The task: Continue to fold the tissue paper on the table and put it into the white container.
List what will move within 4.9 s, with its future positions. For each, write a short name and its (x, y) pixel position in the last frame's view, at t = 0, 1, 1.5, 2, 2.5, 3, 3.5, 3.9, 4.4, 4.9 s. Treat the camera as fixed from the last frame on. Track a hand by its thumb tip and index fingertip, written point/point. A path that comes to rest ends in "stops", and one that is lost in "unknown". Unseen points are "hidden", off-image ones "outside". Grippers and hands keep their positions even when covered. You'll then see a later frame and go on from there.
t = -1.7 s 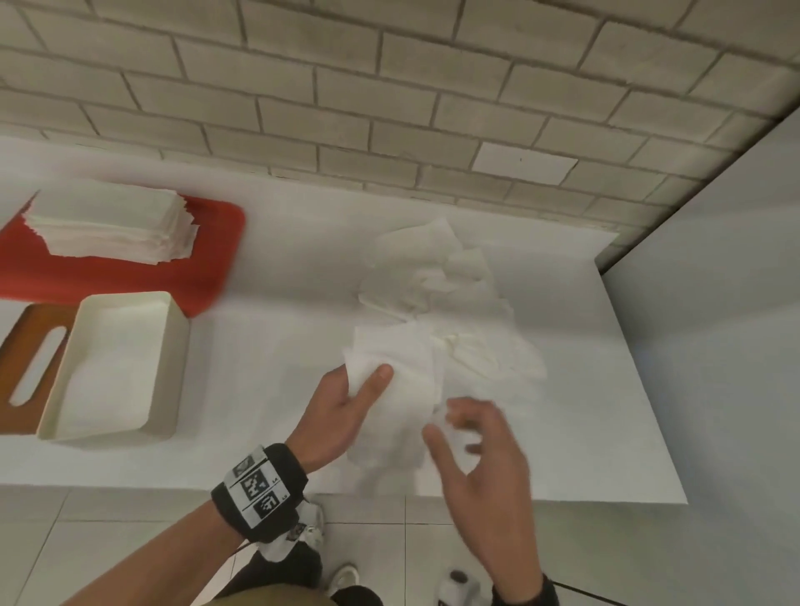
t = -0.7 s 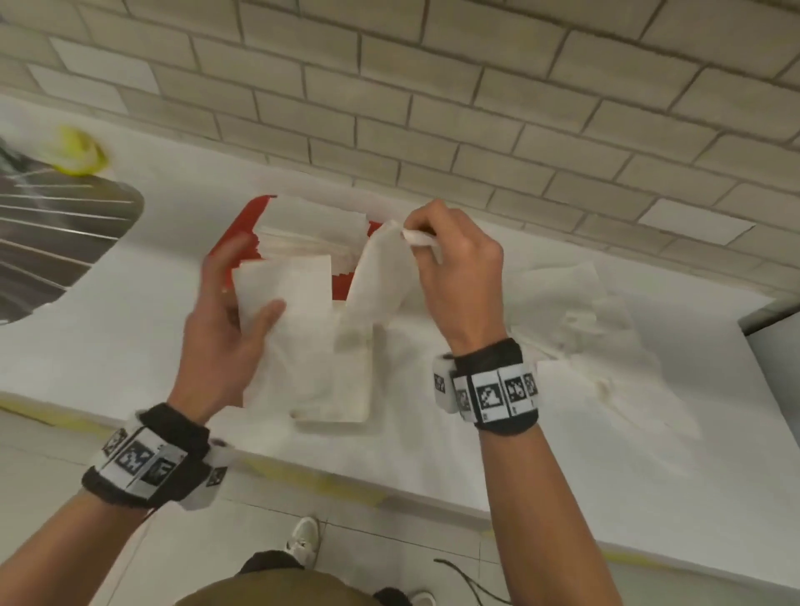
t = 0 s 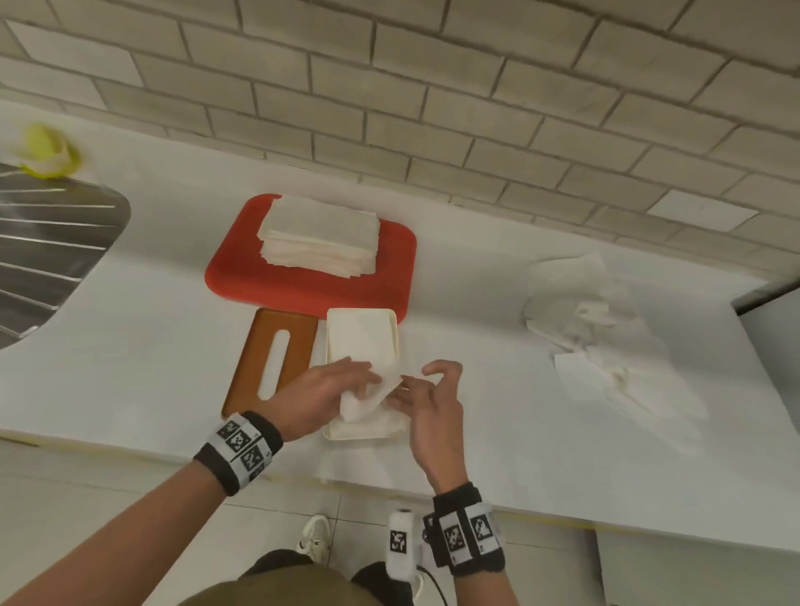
white tissue paper: (369, 397) (346, 370) (346, 370) (346, 370) (346, 370) (346, 370) (346, 370) hidden hidden hidden
white tissue paper: hidden hidden (596, 362) (572, 349) (582, 329) (578, 332) (637, 343) (470, 357) (376, 378) (381, 365)
white tissue paper: hidden hidden hidden (647, 363) (690, 354) (619, 356) hidden hidden hidden hidden
left hand: (334, 401)/(374, 385) (521, 360)/(508, 351) (586, 368)/(576, 361) (555, 331)/(548, 311) (582, 306)/(563, 307) (565, 312)/(573, 284) (657, 304)/(635, 313) (488, 303)/(482, 285) (377, 400)/(381, 366) (529, 349)/(524, 340)
right hand: (419, 382)/(424, 369) (669, 359)/(675, 357) (648, 343)/(664, 329) (668, 332)/(678, 314) (674, 335)/(667, 332) (615, 343)/(616, 334) (634, 310)/(637, 299) (491, 384)/(487, 375) (394, 405)/(388, 393) (647, 384)/(669, 366)

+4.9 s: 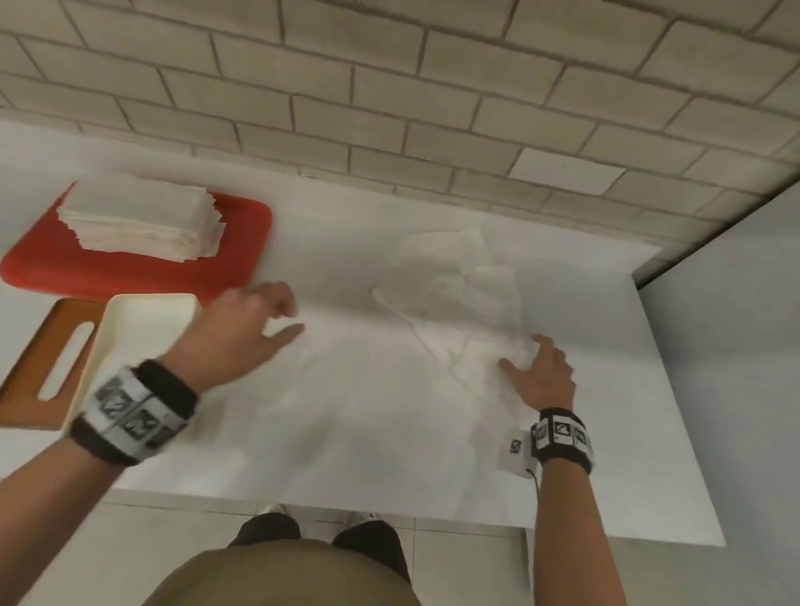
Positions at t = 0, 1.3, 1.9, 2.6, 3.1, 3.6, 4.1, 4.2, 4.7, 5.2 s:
white tissue paper: hidden (451, 287) (443, 340) (291, 327) (143, 357) (145, 381) (139, 365) stops
white tissue paper: hidden hidden hidden hidden hidden hidden hidden hidden (448, 310) (322, 327)
left hand: (301, 329)/(289, 319) (427, 284)/(451, 286) (451, 324)/(461, 328) (247, 279)/(273, 287) (110, 320)/(125, 305) (173, 383)/(176, 295) (430, 339)/(409, 310) (434, 347)/(413, 309) (436, 298)/(431, 306) (304, 293)/(318, 317)
right hand: (501, 363)/(530, 343) (536, 335)/(548, 326) (471, 318)/(463, 313) (298, 360)/(309, 338) (131, 393)/(146, 372) (377, 344)/(379, 341) (501, 411)/(526, 403) (513, 422)/(535, 400) (467, 415)/(468, 411) (345, 302)/(357, 298)

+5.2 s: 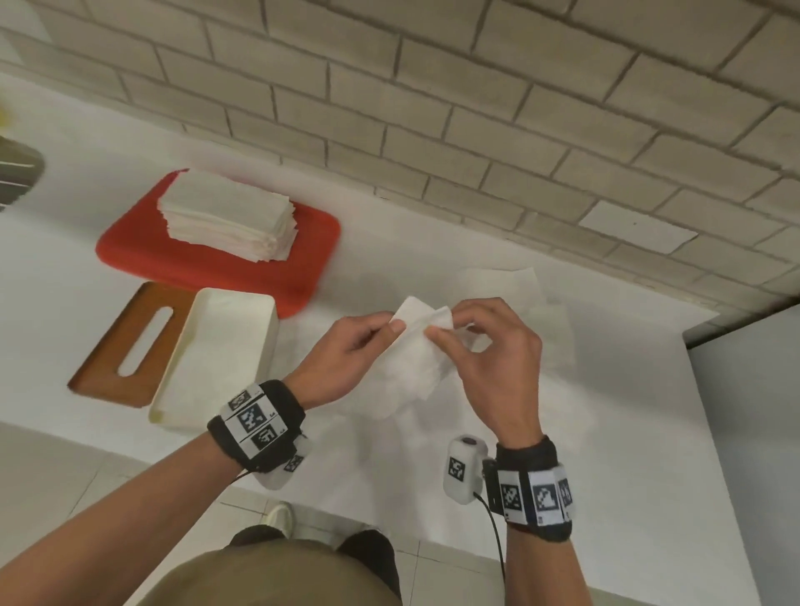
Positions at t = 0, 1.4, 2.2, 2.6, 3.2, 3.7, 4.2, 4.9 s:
white tissue paper: (410, 352) (212, 368) (211, 353) (224, 354) stops
white tissue paper: hidden hidden hidden hidden hidden (427, 330) (412, 299) (350, 294)
left hand: (403, 320)/(403, 342) (221, 357)/(219, 353) (197, 375)/(178, 359) (216, 419)/(233, 357) (435, 330)/(418, 312) (439, 323)/(426, 321) (432, 270)/(429, 273) (361, 265)/(358, 260)
right hand: (436, 332)/(448, 331) (230, 337)/(237, 326) (215, 311)/(214, 288) (368, 286)/(375, 279) (435, 400)/(434, 380) (462, 332)/(472, 336) (481, 315)/(471, 307) (356, 283)/(372, 291)

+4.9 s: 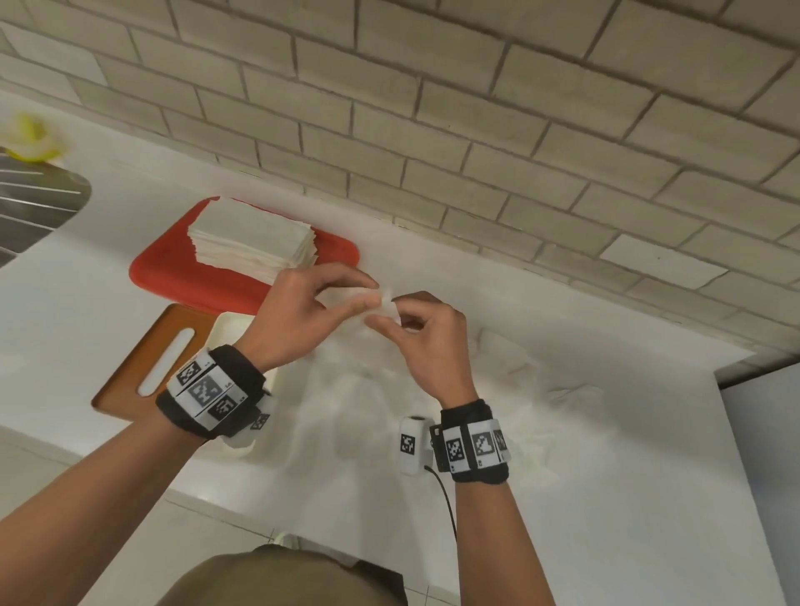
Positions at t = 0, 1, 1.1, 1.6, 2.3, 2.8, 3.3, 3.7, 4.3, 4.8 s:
white tissue paper: (362, 327) (216, 386) (226, 381) (235, 375) (235, 375) (235, 375) (235, 375) (235, 375) hidden hidden
white tissue paper: hidden hidden hidden hidden (457, 420) (416, 365) (402, 353) (342, 328) (276, 332) (220, 378)
left hand: (375, 299)/(373, 293) (235, 371)/(250, 344) (229, 418)/(266, 354) (354, 385)/(352, 359) (454, 395)/(445, 346) (412, 348)/(424, 363) (396, 334)/(394, 342) (318, 309)/(327, 294) (270, 313)/(281, 293) (202, 301)/(206, 261)
right hand: (370, 315)/(385, 323) (252, 400)/(248, 381) (241, 398)/(244, 375) (507, 428)/(542, 440) (498, 398)/(500, 381) (490, 383)/(502, 386) (467, 343)/(481, 344) (458, 334)/(469, 334) (299, 304)/(330, 290) (236, 406)/(234, 390)

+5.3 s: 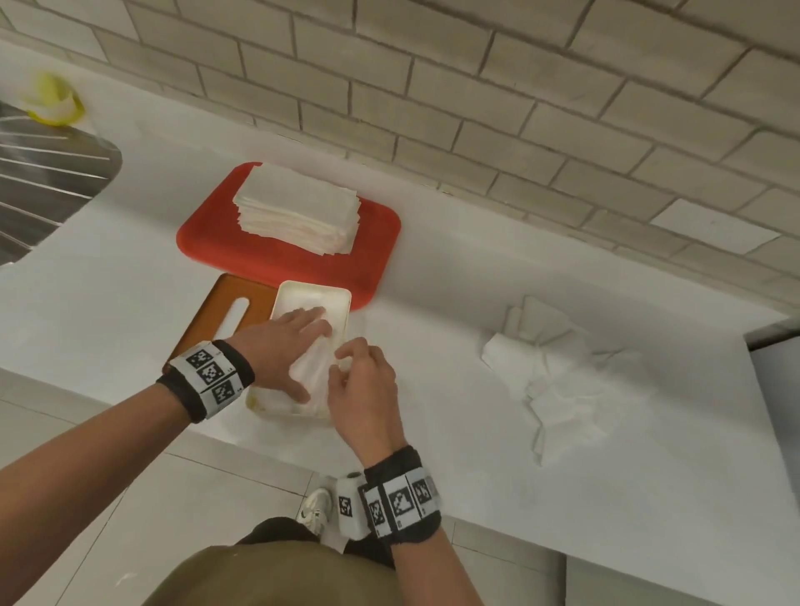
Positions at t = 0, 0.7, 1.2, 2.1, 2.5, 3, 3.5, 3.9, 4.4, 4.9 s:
white tissue paper: hidden hidden (577, 332) (554, 342) (552, 321) (557, 365) (549, 356) (515, 329) (508, 313) (439, 331)
white tissue paper: hidden hidden hidden hidden hidden hidden hidden (535, 323) (564, 296) (496, 252)
left hand: (307, 398)/(328, 331) (509, 355)/(482, 327) (562, 322)/(556, 312) (531, 325)/(551, 340) (558, 329)/(554, 334) (518, 312)/(556, 354) (534, 318)/(536, 328) (506, 312)/(506, 319) (501, 286)/(485, 296) (431, 288)/(419, 314)
right hand: (338, 366)/(338, 352) (508, 342)/(507, 332) (593, 303)/(596, 305) (619, 297)/(644, 261) (590, 357)/(618, 342) (621, 299)/(635, 266) (572, 364)/(572, 354) (543, 314)/(546, 307) (587, 268)/(602, 275) (534, 271)/(534, 232)

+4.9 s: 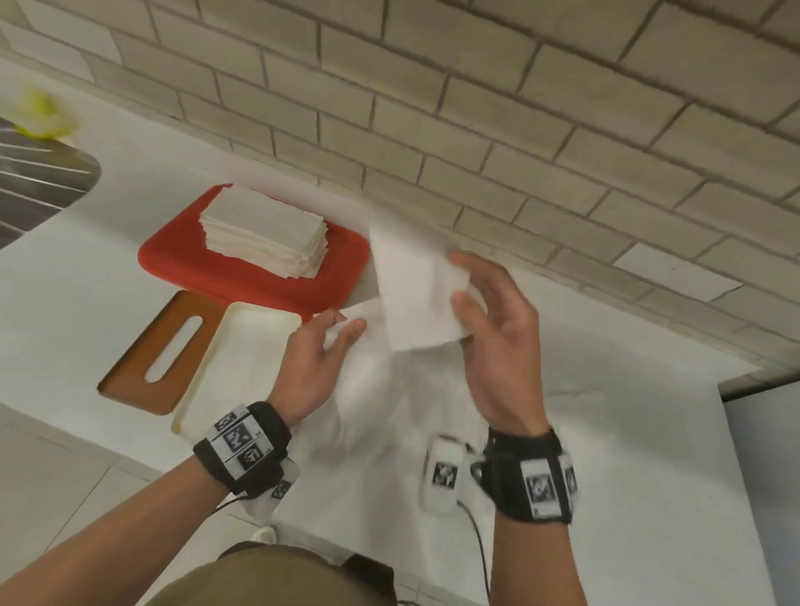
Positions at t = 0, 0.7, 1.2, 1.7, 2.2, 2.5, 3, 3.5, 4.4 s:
white tissue paper: (362, 362) (266, 401) (192, 365) (226, 365) (246, 374) stops
white tissue paper: hidden hidden hidden hidden (455, 345) (450, 354) (435, 430) (413, 398) (453, 423)
left hand: (359, 318)/(349, 343) (271, 356)/(274, 358) (211, 356)/(222, 343) (222, 324)/(230, 298) (284, 385)/(290, 323) (387, 369)/(380, 364) (433, 395)/(432, 402) (413, 382)/(404, 373) (436, 367)/(456, 394)
right hand: (455, 307)/(453, 267) (304, 420)/(316, 379) (228, 336)/(258, 305) (245, 395)/(246, 379) (449, 350)/(470, 339) (455, 351)/(449, 338) (439, 447)/(450, 410) (483, 372)/(487, 353) (484, 438)/(479, 426)

